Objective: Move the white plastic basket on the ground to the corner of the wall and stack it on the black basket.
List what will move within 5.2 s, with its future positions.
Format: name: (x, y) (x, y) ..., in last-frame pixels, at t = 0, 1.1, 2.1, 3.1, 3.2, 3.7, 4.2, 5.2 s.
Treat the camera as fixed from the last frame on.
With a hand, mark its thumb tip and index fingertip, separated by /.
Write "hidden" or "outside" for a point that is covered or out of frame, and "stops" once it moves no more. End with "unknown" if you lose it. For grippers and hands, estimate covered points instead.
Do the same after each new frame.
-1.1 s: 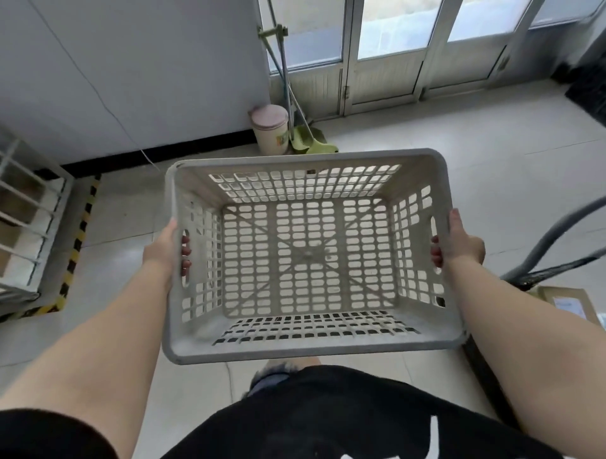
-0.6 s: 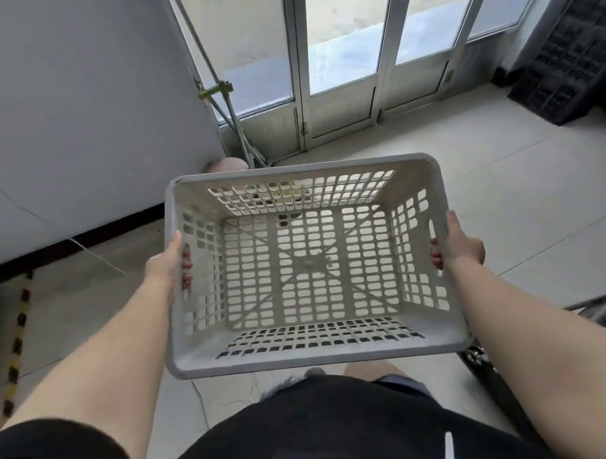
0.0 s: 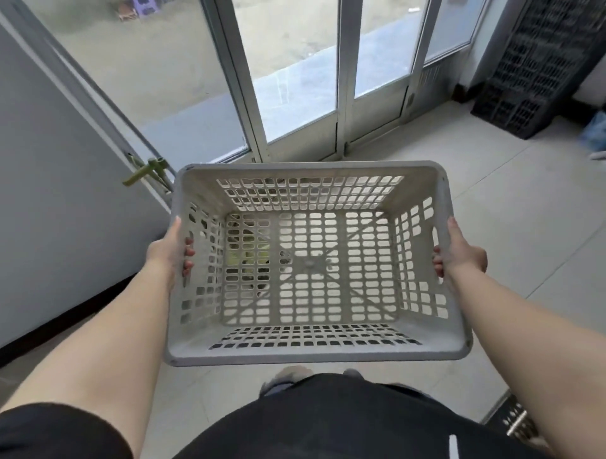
white plastic basket: (312, 263) (425, 69) outside outside outside outside outside outside
left hand: (177, 212)/(192, 239) (357, 31)/(356, 47) outside outside outside outside outside outside
right hand: (450, 214)/(436, 250) (533, 52)/(511, 78) outside outside outside outside outside outside

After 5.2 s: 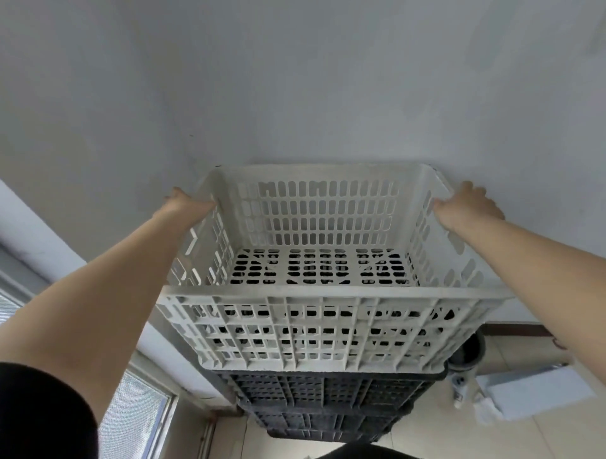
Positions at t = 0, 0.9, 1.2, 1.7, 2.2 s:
white plastic basket: (325, 271) (311, 285) (310, 284) (313, 288) (303, 297)
left hand: (210, 202)/(183, 201) (257, 296)/(242, 277) (258, 293)/(244, 277) (259, 304)/(246, 275) (262, 339)/(257, 274)
right hand: (439, 198)/(465, 195) (327, 303)/(346, 283) (331, 303)/(349, 279) (332, 308)/(343, 265) (332, 349)/(327, 270)

